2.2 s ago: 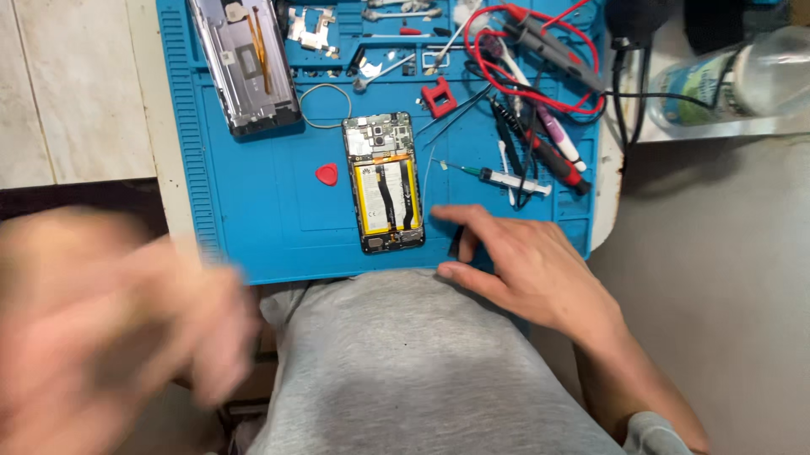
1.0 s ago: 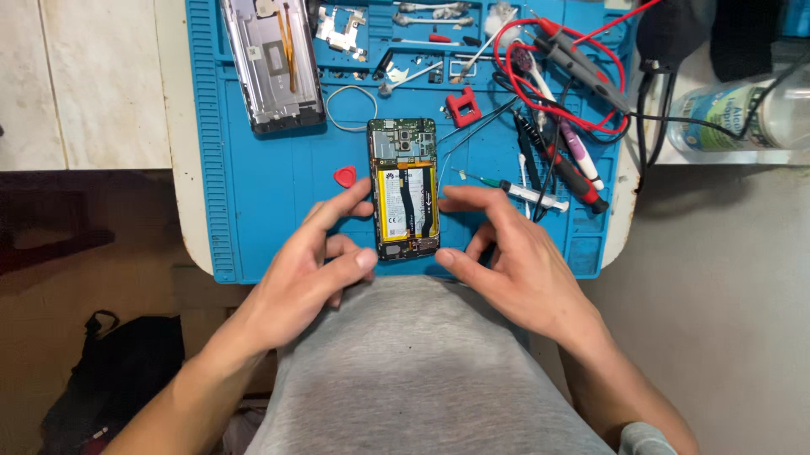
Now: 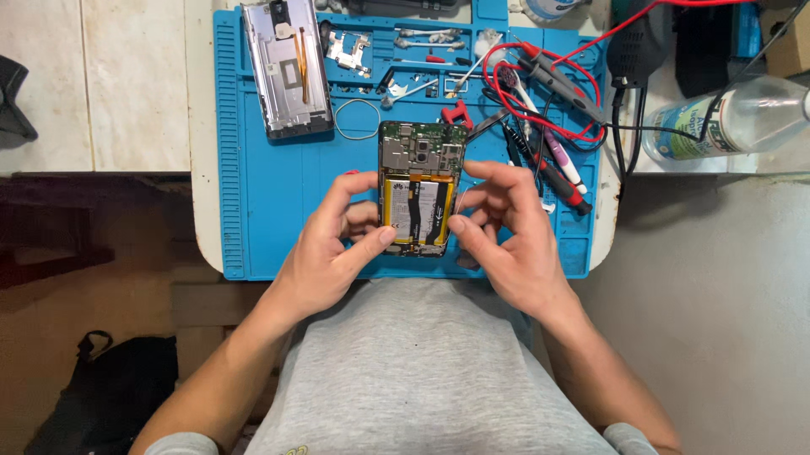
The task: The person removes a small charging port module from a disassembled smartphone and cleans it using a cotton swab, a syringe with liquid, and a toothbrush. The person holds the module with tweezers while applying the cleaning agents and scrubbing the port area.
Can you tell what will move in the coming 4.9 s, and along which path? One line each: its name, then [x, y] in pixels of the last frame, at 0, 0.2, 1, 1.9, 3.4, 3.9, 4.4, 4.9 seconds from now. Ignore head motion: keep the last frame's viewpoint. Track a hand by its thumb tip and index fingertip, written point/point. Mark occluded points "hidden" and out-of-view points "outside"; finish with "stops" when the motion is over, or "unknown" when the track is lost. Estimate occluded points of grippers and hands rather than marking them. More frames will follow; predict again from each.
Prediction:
opened smartphone with exposed battery: [419, 190] [420, 190] [404, 188] [409, 197] stops
small metal phone module: [421, 152] [422, 150] [407, 136] [413, 149] [414, 159] [410, 156] [410, 150] [412, 157]
left hand: [392, 231]/[388, 186] [389, 232]/[388, 181] [378, 233]/[376, 180] [383, 242]/[378, 189] [384, 248]/[379, 194] [383, 247]/[374, 193] [383, 242]/[375, 188] [381, 248]/[372, 192]
right hand: [456, 222]/[470, 171] [456, 219]/[472, 166] [459, 195]/[495, 158] [473, 191]/[485, 183] [468, 189]/[466, 184] [461, 217]/[461, 215] [454, 201]/[462, 199] [450, 205]/[465, 175]

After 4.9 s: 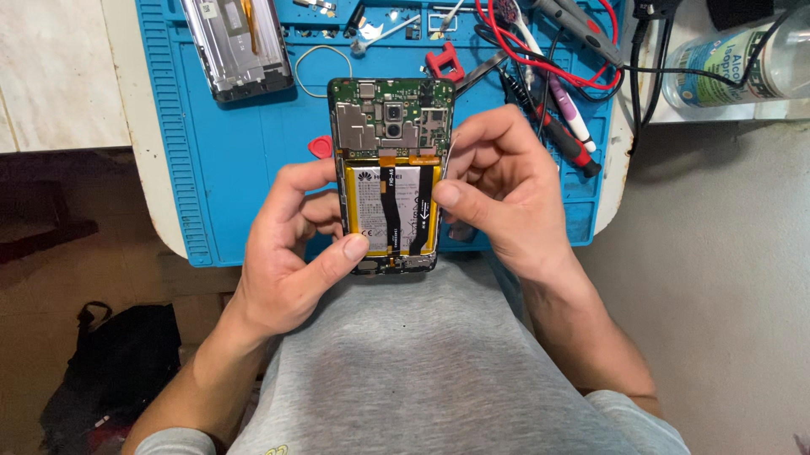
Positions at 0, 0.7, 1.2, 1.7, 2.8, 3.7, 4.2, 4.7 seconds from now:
left hand: [360, 241]/[347, 172] [363, 259]/[344, 186] [357, 256]/[345, 184] [368, 228]/[362, 168] [364, 236]/[357, 173] [355, 218]/[352, 159] [358, 214]/[353, 174] [372, 202]/[345, 183]
right hand: [439, 187]/[457, 146] [437, 193]/[449, 163] [436, 198]/[454, 171] [431, 205]/[453, 175] [438, 181]/[453, 159] [430, 177]/[458, 135] [424, 179]/[441, 125] [419, 188]/[432, 132]

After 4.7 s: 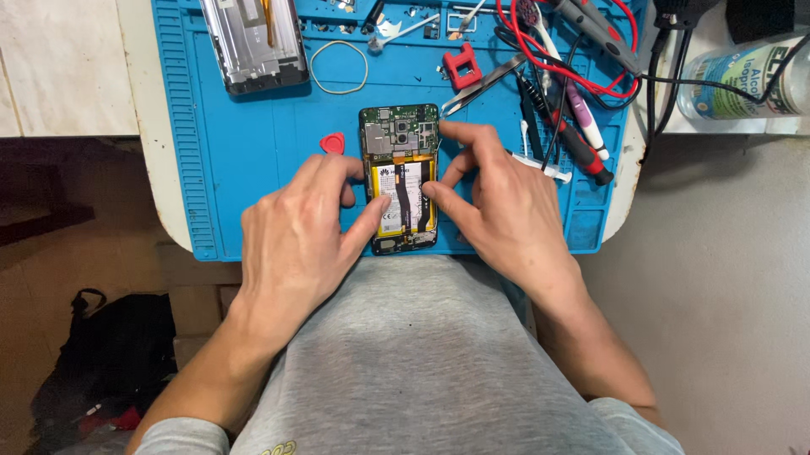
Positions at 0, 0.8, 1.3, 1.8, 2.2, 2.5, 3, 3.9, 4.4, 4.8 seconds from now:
red plastic pry pick: [333, 143] [333, 143] [333, 143] [334, 144] [334, 146] [358, 162] [435, 187] [446, 190] stops
left hand: [382, 199]/[356, 179] [374, 197]/[361, 144] [389, 244]/[364, 145] [378, 217]/[344, 140] [335, 155]/[329, 140] [355, 167]/[344, 165] [375, 187]/[364, 156] [338, 208]/[353, 133] [393, 218]/[373, 130] [351, 204]/[363, 131]
right hand: [430, 187]/[446, 130] [460, 162]/[485, 125] [452, 188]/[467, 189] [474, 171]/[482, 159] [449, 185]/[455, 162] [422, 200]/[426, 176] [441, 195]/[446, 191] [450, 203]/[452, 194] [451, 202]/[451, 196] [449, 196]/[449, 193]

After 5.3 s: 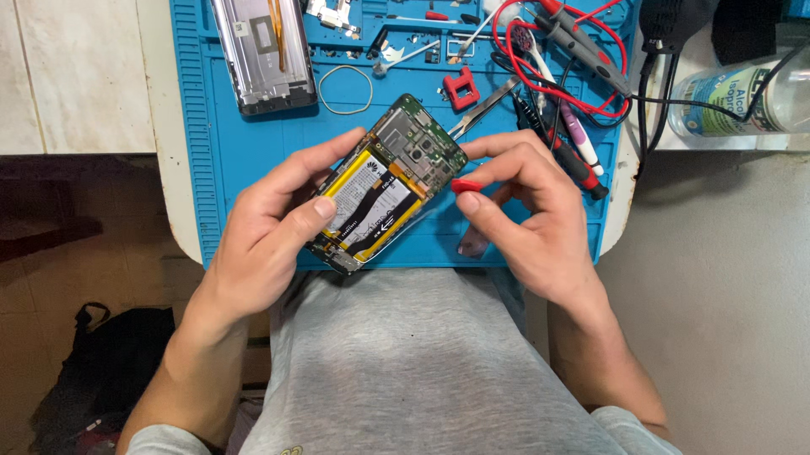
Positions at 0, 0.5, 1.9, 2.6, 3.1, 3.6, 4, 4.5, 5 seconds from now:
opened smartphone with exposed battery: [382, 185] [372, 183] [368, 168] [359, 169] [358, 169] [356, 168] [349, 170] stops
red plastic pry pick: [466, 186] [462, 205] [490, 194] [483, 194] [480, 195] [475, 196] [489, 193] [473, 191] [451, 193]
small metal phone module: [420, 159] [444, 167] [439, 209] [429, 212] [427, 212] [424, 208] [424, 214] stops
left hand: [331, 197]/[351, 134] [318, 179]/[329, 128] [381, 218]/[336, 112] [396, 216]/[306, 98] [393, 214]/[317, 102] [391, 213]/[317, 100] [398, 225]/[306, 100] [407, 223]/[315, 112] [406, 225]/[327, 126]
right hand: [463, 194]/[466, 187] [459, 217]/[463, 206] [498, 197]/[492, 194] [485, 202]/[501, 199] [483, 203]/[498, 200] [481, 204]/[492, 201] [493, 199]/[505, 192] [483, 187]/[484, 175] [457, 191]/[457, 177]

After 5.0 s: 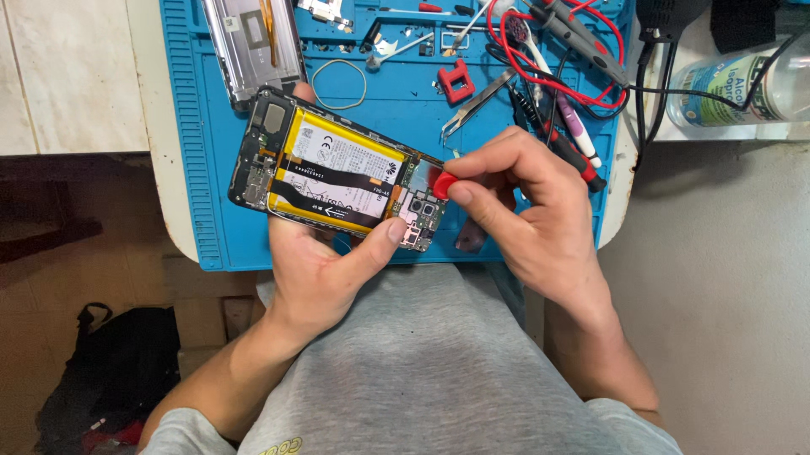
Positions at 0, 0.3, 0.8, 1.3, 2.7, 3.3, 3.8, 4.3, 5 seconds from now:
opened smartphone with exposed battery: [339, 169] [338, 172] [343, 175] [333, 166] [336, 178] [330, 182] [347, 201] [349, 195] [351, 189]
red plastic pry pick: [444, 185] [442, 184] [439, 183] [442, 182] [441, 182] [407, 94] stops
small metal phone module: [423, 207] [422, 208] [422, 207] [415, 199] [420, 207] [409, 197] stops
left hand: [400, 218]/[318, 119] [401, 219]/[319, 120] [402, 219]/[335, 131] [393, 211]/[355, 150] [397, 223]/[370, 174] [393, 211]/[288, 127] [400, 215]/[312, 143] [402, 215]/[318, 138] [403, 217]/[381, 167]
right hand: [451, 183]/[451, 169] [451, 181]/[449, 171] [450, 172]/[437, 167] [443, 187]/[454, 170] [449, 181]/[460, 175] [434, 194]/[467, 194] [421, 199]/[451, 195] [415, 201]/[437, 186] [419, 204]/[451, 185]

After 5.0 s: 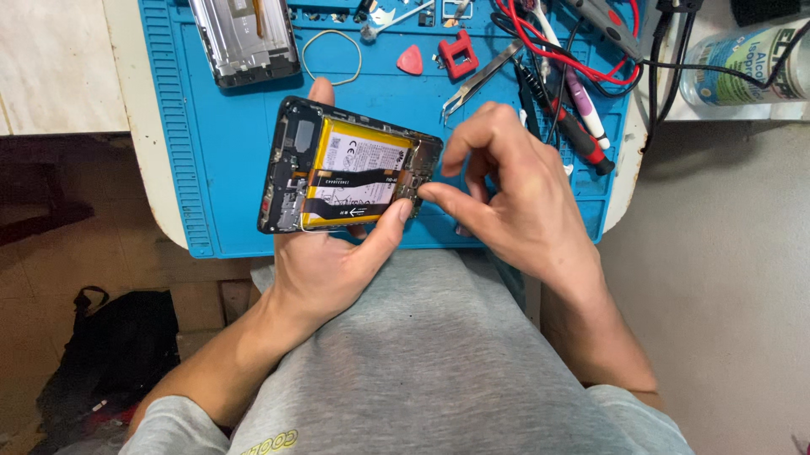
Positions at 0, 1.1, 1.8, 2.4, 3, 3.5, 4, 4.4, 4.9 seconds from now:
opened smartphone with exposed battery: [348, 171] [352, 174] [346, 172] [341, 167] [320, 158] [320, 155] [320, 156] [322, 155] [322, 150]
red plastic pry pick: [410, 59] [410, 59] [410, 59] [410, 59] [402, 64] [439, 148] [415, 166] [422, 149] [443, 130]
small metal phone module: [414, 185] hidden hidden [419, 182] [399, 185] [400, 183] [403, 184] [442, 190] [442, 190]
left hand: [404, 200]/[380, 146] [406, 198]/[320, 105] [409, 202]/[322, 113] [405, 204]/[314, 108] [378, 196]/[287, 101] [379, 193]/[280, 97] [381, 195]/[284, 98] [385, 191]/[289, 98] [382, 188]/[288, 97]
right hand: [421, 187]/[456, 166] [416, 187]/[436, 172] [419, 181]/[452, 192] [427, 191]/[471, 146] [411, 77]/[419, 49] [454, 140]/[444, 132] [424, 165]/[419, 153] [434, 145]/[434, 130] [452, 138]/[456, 121]

